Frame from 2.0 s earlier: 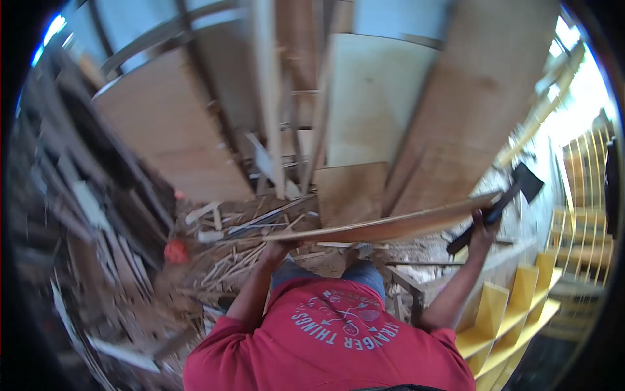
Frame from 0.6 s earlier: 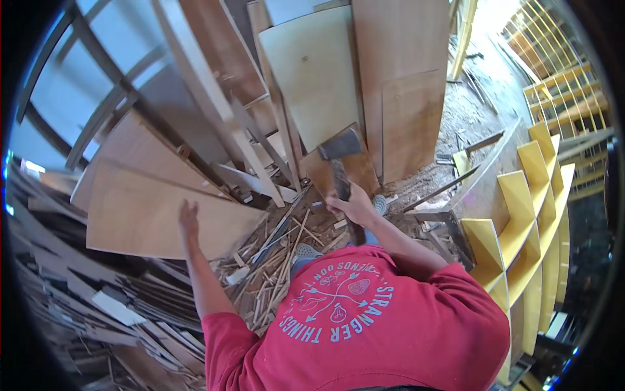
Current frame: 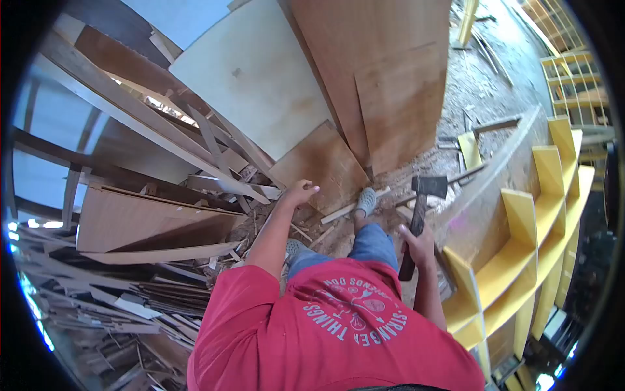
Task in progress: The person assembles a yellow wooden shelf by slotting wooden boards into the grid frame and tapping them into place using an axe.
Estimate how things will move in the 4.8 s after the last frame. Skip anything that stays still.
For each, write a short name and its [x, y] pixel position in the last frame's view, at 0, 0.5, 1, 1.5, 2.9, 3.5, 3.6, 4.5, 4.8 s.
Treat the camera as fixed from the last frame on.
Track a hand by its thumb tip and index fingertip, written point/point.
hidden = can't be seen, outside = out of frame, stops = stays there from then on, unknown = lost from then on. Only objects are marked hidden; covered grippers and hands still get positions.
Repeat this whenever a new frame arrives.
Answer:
axe with dark handle: [418, 217] [408, 210] [385, 237] [348, 250] [456, 203] [426, 215] [413, 223] [434, 242] [484, 189]
small brown plywood piece: [322, 166] [323, 166] [327, 175] [255, 219] hidden [209, 234] [209, 234] [209, 234] hidden
medium reddish plywood panel: [398, 109] [398, 109] [398, 109] [398, 109] [411, 102] [386, 144] [360, 155] [267, 200] [311, 158]
left hand: [318, 189]/[311, 184] [306, 163]/[295, 152] [314, 173]/[309, 169] [235, 228]/[237, 223] [384, 83]/[371, 77] [324, 171]/[326, 168] [287, 193]/[287, 188] [294, 202]/[288, 187] [380, 163]/[374, 151]
right hand: [402, 228]/[408, 230] [399, 225]/[404, 220] [374, 252]/[383, 250] [337, 266]/[345, 260] [450, 206]/[451, 210] [411, 228]/[417, 228] [397, 237]/[405, 237] [416, 254]/[420, 249] [475, 192]/[473, 196]

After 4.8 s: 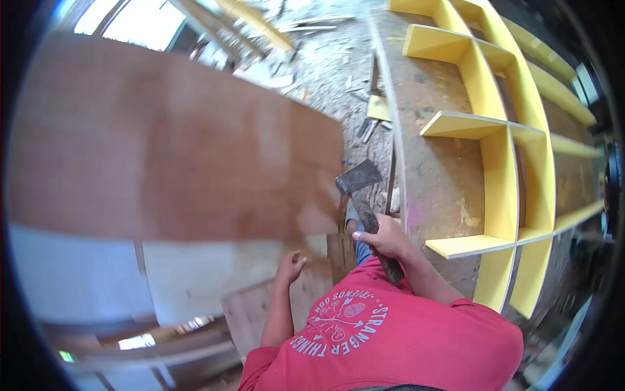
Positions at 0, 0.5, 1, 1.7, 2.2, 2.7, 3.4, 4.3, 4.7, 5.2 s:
axe with dark handle: [367, 215] [416, 105] [412, 25] outside outside outside outside outside outside outside
left hand: [306, 260]/[298, 252] [294, 173]/[289, 169] [337, 68]/[338, 64] outside outside outside outside outside stops
right hand: [357, 236]/[365, 232] [403, 116]/[409, 120] [397, 25]/[405, 33] outside outside outside outside outside outside outside

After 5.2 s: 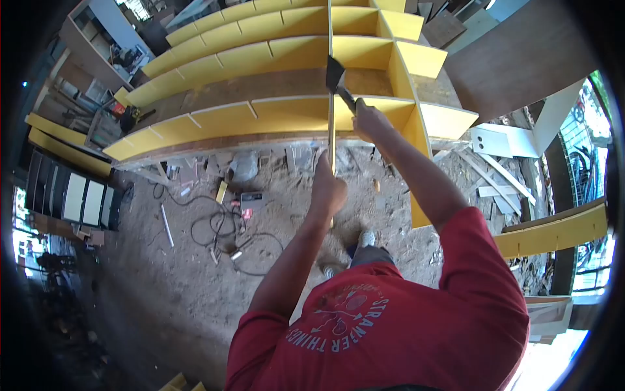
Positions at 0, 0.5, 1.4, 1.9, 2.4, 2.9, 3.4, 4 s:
axe with dark handle: [348, 99] [356, 56] [349, 91] [349, 104] [350, 117] [352, 116] [361, 74] [362, 76]
right hand: [353, 118]/[361, 109] [354, 71]/[367, 68] [353, 99]/[361, 95] [359, 122]/[364, 113] [364, 133]/[367, 125] [364, 127]/[368, 120] [362, 95]/[372, 91] [361, 96]/[371, 95]

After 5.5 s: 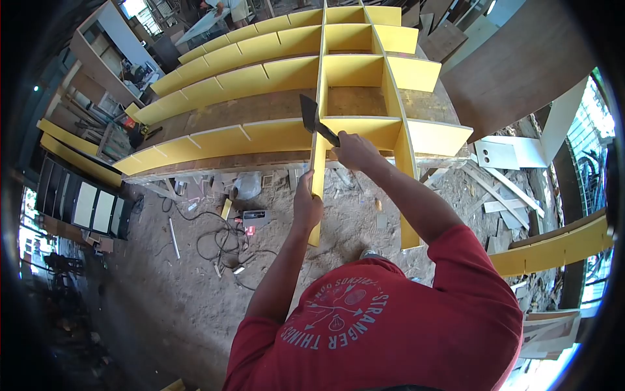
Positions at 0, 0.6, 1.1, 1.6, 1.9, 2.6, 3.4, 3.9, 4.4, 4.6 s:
axe with dark handle: [328, 134] [326, 121] [330, 111] [333, 118] [329, 116] [359, 208] [394, 322] [379, 315] [278, 301] [232, 286]
left hand: [311, 195]/[312, 171] [312, 194]/[312, 171] [312, 195]/[312, 174] [312, 196]/[313, 175] [313, 196]/[314, 174] [313, 198]/[305, 175] [313, 193]/[309, 181] [301, 258]/[306, 256] [245, 343]/[244, 349] [218, 322]/[220, 327]
right hand: [336, 148]/[343, 142] [333, 136]/[343, 131] [333, 124]/[341, 121] [339, 133]/[347, 128] [336, 132]/[343, 128] [349, 224]/[359, 225] [386, 333]/[396, 329] [379, 327]/[386, 322] [288, 312]/[295, 303] [243, 297]/[252, 290]

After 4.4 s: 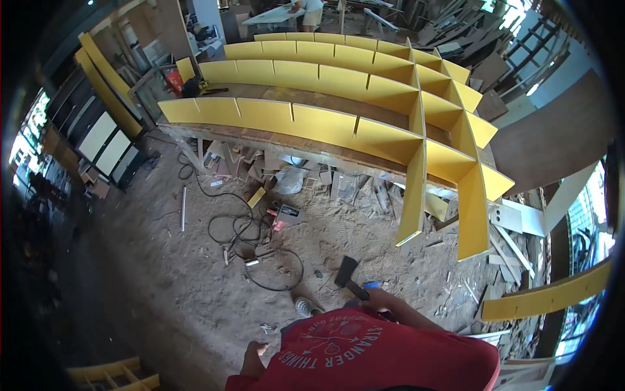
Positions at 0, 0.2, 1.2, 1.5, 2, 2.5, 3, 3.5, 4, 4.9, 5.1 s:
axe with dark handle: [359, 291] [331, 272] [184, 161] [167, 153] [155, 131] [166, 109] [175, 105] [182, 106] [177, 108] stops
yellow wooden shelf grid frame: [352, 90] [352, 90] [352, 90] [352, 90] [352, 90] [352, 90] [352, 90] [352, 90] [352, 90] [262, 28] [258, 26]
left hand: [270, 340]/[264, 348] [242, 311]/[241, 318] [159, 248]/[160, 251] [126, 194]/[128, 195] [129, 157]/[130, 160] [128, 146]/[129, 147] [157, 94]/[158, 95] [188, 72]/[190, 73] [238, 41]/[241, 39] [250, 33]/[249, 35] [244, 32]/[245, 34]
right hand: [360, 305]/[365, 298] [325, 283]/[333, 277] [165, 157]/[174, 157] [148, 149]/[155, 147] [142, 125]/[147, 125] [153, 102]/[155, 104] [164, 94]/[166, 98] [176, 89]/[176, 94] [196, 65]/[194, 66] [225, 50]/[225, 53] [223, 50]/[223, 53]

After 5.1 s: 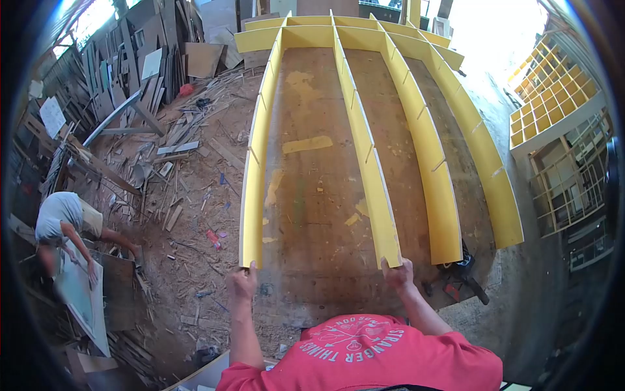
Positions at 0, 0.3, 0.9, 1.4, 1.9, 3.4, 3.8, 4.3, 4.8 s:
yellow wooden shelf grid frame: [376, 115] [390, 115] [399, 124] [412, 125] [412, 126] [426, 136] [434, 137] [426, 136] [413, 137]
left hand: [253, 264]/[250, 268] [267, 266]/[263, 269] [274, 265]/[268, 266] [293, 265]/[283, 265] [298, 278]/[287, 271] [402, 277]/[390, 267] [394, 272]/[383, 272] [379, 278]/[371, 276] [302, 281]/[279, 283]
right hand: [384, 259]/[385, 259] [390, 261]/[391, 260] [384, 273]/[395, 265] [412, 257]/[413, 253] [408, 263]/[409, 262] [451, 260]/[456, 256] [469, 256]/[470, 257] [468, 260]/[471, 259] [467, 284]/[473, 276]

